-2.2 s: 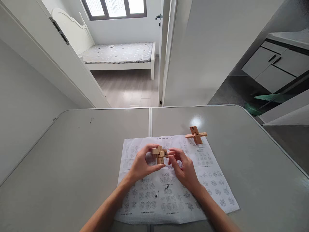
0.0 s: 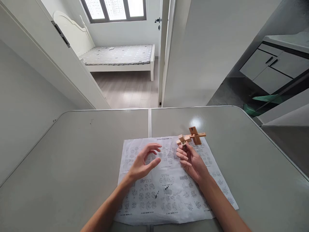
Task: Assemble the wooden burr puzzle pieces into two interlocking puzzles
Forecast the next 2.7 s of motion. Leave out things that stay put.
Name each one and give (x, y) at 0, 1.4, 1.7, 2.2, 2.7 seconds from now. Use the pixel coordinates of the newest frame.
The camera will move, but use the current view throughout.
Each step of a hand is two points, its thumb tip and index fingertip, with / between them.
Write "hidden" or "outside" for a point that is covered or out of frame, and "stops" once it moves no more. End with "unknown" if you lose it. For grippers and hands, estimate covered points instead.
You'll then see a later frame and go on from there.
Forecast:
left hand: (160, 158)/(162, 148) (150, 146)/(153, 145) (149, 144)/(151, 147) (147, 143)/(150, 145) (147, 142)/(149, 145)
right hand: (185, 142)/(183, 148) (176, 149)/(174, 156) stops

